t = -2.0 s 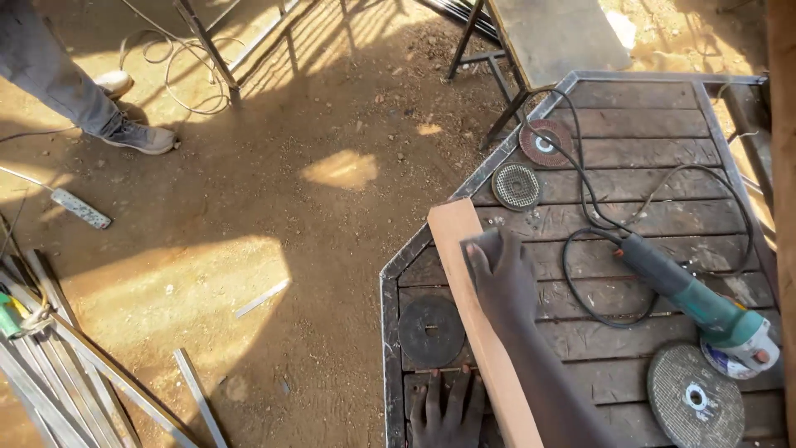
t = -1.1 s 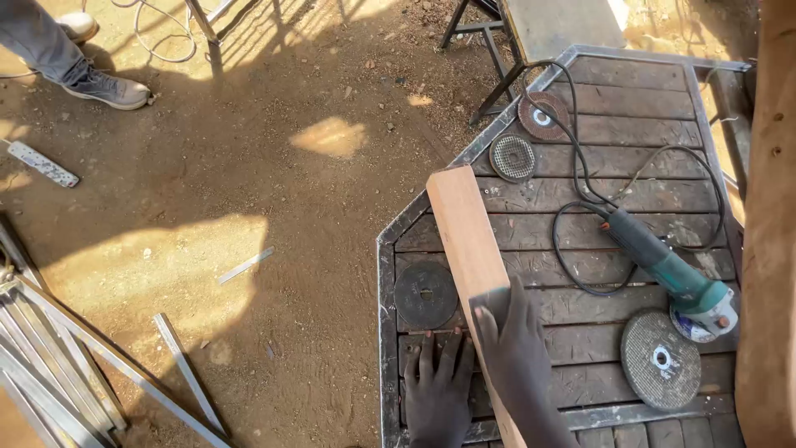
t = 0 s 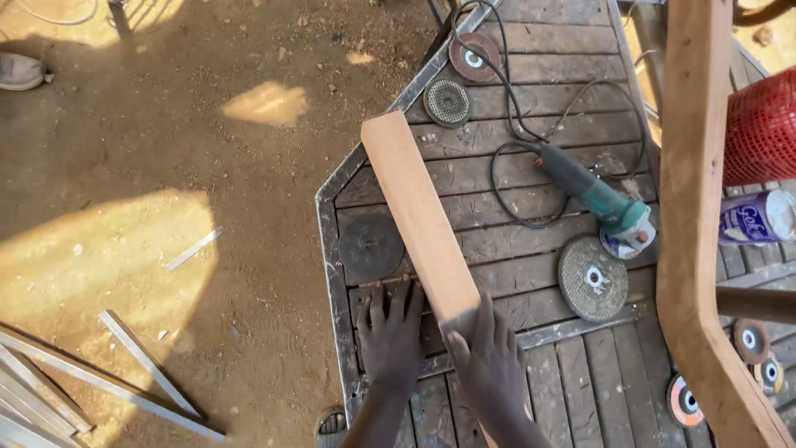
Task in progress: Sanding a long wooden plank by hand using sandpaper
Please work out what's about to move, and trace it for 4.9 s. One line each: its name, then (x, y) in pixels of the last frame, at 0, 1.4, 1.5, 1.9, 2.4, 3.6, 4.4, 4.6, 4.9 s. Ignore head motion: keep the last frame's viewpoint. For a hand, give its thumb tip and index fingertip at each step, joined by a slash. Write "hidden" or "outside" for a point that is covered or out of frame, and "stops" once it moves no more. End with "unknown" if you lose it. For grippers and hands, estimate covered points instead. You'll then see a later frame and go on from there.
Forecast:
dark folded sandpaper piece: (461, 332) (449, 255) (452, 258) (429, 225) (503, 431) (492, 355) (485, 348) (504, 399) (483, 351)
left hand: (418, 324)/(415, 288) (416, 322)/(418, 286) (417, 321)/(416, 285) (418, 322)/(415, 291) (426, 332)/(415, 299) (449, 359)/(431, 324) stops
right hand: (446, 331)/(481, 291) (444, 234)/(464, 231) (442, 239)/(463, 234) (427, 226)/(445, 188) (498, 420)/(520, 383) (478, 350)/(499, 328) (469, 350)/(496, 329) (487, 388)/(514, 357) (469, 348)/(498, 320)

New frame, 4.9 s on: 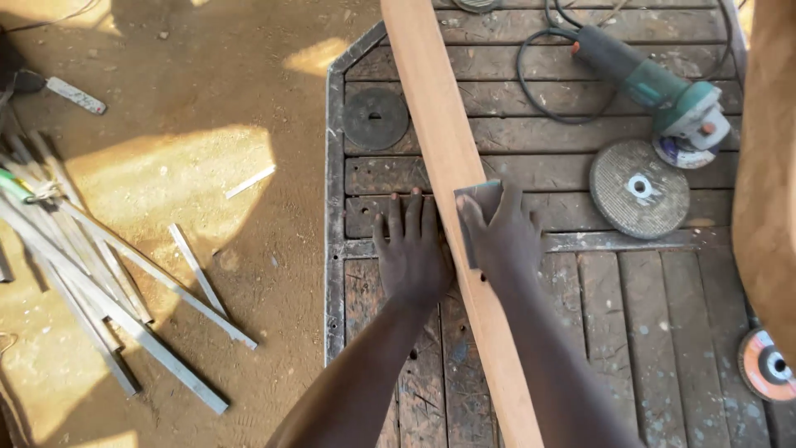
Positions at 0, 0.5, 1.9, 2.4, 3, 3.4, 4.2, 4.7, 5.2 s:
dark folded sandpaper piece: (479, 214) (493, 253) (514, 333) outside (520, 411) outside (509, 403) outside (518, 403)
long straight wooden plank: (484, 299) (484, 299) (484, 299) (484, 299) (508, 311) (507, 336) stops
left hand: (442, 232)/(431, 194) (441, 232)/(430, 194) (444, 232)/(432, 195) (445, 229)/(431, 192) (459, 256)/(446, 220) (476, 339)/(465, 295) stops
right hand: (459, 200)/(503, 187) (474, 244)/(514, 229) (501, 325)/(530, 305) outside (508, 402)/(560, 379) outside (503, 392)/(552, 360) (492, 436)/(549, 414) (501, 376)/(548, 355)

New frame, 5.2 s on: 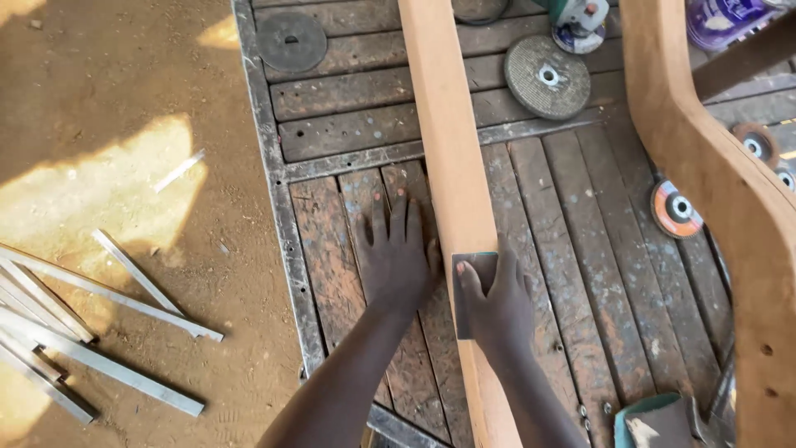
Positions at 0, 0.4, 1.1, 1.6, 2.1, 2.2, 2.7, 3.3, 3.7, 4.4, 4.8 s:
dark folded sandpaper piece: (475, 285) (471, 267) outside (492, 357) (493, 337) (480, 264) outside outside outside outside outside
left hand: (431, 242)/(413, 205) (429, 246)/(410, 208) (434, 245)/(411, 205) (431, 249)/(409, 208) (449, 365)/(444, 315) (446, 366)/(444, 317) (451, 357)/(447, 315) (454, 360)/(449, 324) (455, 363)/(448, 326) (442, 353)/(444, 321) (454, 386)/(449, 345)
right hand: (455, 261)/(494, 238) (452, 244)/(485, 230) outside (486, 346)/(520, 300) (483, 307)/(512, 281) (469, 238)/(488, 235) outside outside outside outside outside

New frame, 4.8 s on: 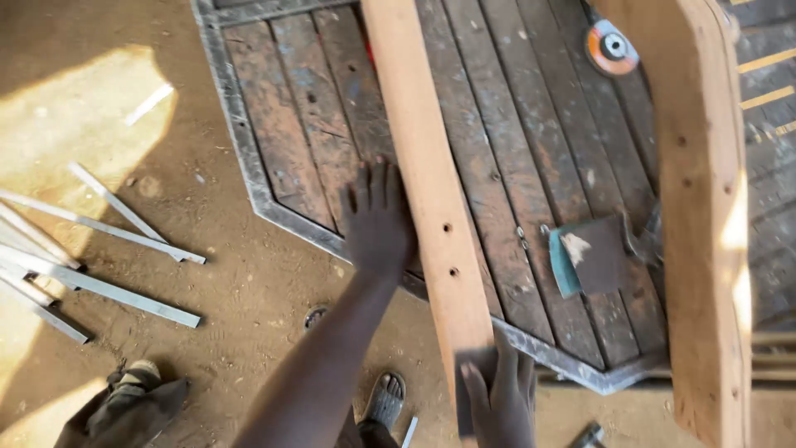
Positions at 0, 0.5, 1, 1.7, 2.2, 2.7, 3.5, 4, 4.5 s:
dark folded sandpaper piece: (476, 380) (441, 252) (442, 248) (471, 361) (457, 228) (475, 286) (486, 299) (495, 335) (478, 277)
right hand: (465, 360)/(498, 321) (429, 231)/(471, 194) (428, 231)/(470, 197) (463, 354)/(495, 313) (452, 226)/(476, 205) (468, 285)/(496, 246) (482, 309)/(512, 266) (493, 345)/(521, 304) (474, 291)/(493, 257)

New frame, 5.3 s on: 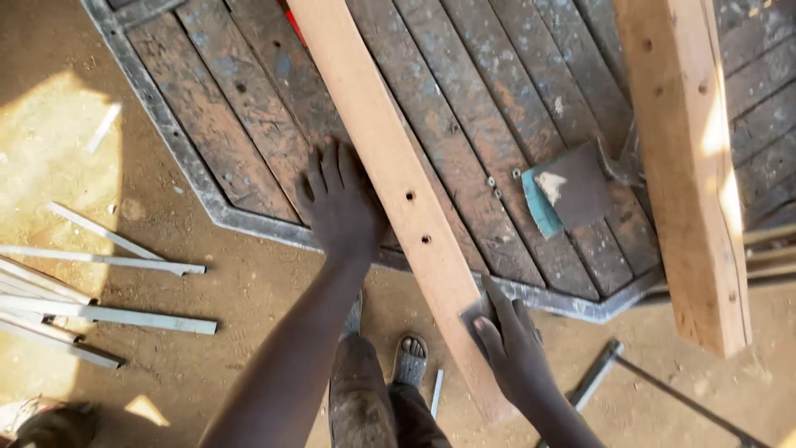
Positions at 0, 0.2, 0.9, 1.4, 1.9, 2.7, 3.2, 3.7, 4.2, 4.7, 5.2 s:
dark folded sandpaper piece: (481, 320) (428, 218) (477, 327) (465, 325) (501, 408) (502, 393) (510, 421) (509, 437) (508, 376) (522, 421) (497, 351)
long straight wooden plank: (382, 149) (382, 149) (399, 191) (404, 207) (424, 231) (427, 211) (416, 199) (406, 202) (435, 224) (426, 215) (412, 191)
left hand: (366, 183)/(346, 150) (367, 186)/(343, 154) (365, 180)/(345, 165) (422, 242)/(380, 231) (437, 284)/(413, 286) (439, 327)/(477, 297) (440, 324)/(465, 297) (437, 322)/(451, 299) (442, 327)/(471, 303) (440, 322)/(469, 299) (438, 308)/(471, 284)
right hand: (479, 316)/(483, 273) (428, 218)/(435, 181) (471, 342)/(487, 300) (459, 341)/(461, 317) outside/(492, 410) (512, 438)/(479, 403) outside/(491, 425) outside/(490, 436) outside/(490, 392) outside/(499, 421) (505, 389)/(481, 351)

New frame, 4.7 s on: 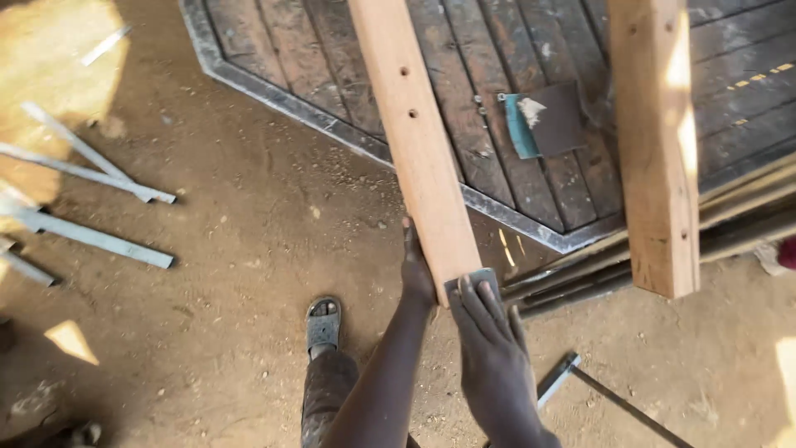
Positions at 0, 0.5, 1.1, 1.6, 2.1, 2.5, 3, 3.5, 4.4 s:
dark folded sandpaper piece: (473, 291) (458, 227) (423, 107) (449, 220) (455, 226) (454, 224) (444, 182) (426, 101) (422, 75)
long straight wooden plank: (409, 112) (399, 86) (394, 68) (382, 29) (386, 32) (385, 30) (380, 37) (394, 43) (393, 47)
left hand: (406, 220)/(438, 209) (406, 206)/(442, 194) (411, 228)/(447, 225) (409, 231)/(434, 249) (399, 214)/(399, 223) (411, 176)/(400, 191) (404, 205)/(449, 190) (407, 200)/(450, 193) (407, 191)/(438, 196)
right hand: (471, 334)/(450, 287) (460, 269)/(442, 223) (453, 156)/(407, 110) (463, 258)/(437, 220) (433, 275)/(449, 222) (459, 279)/(442, 224) (441, 213)/(424, 170) (424, 151)/(403, 90) (404, 109)/(398, 70)

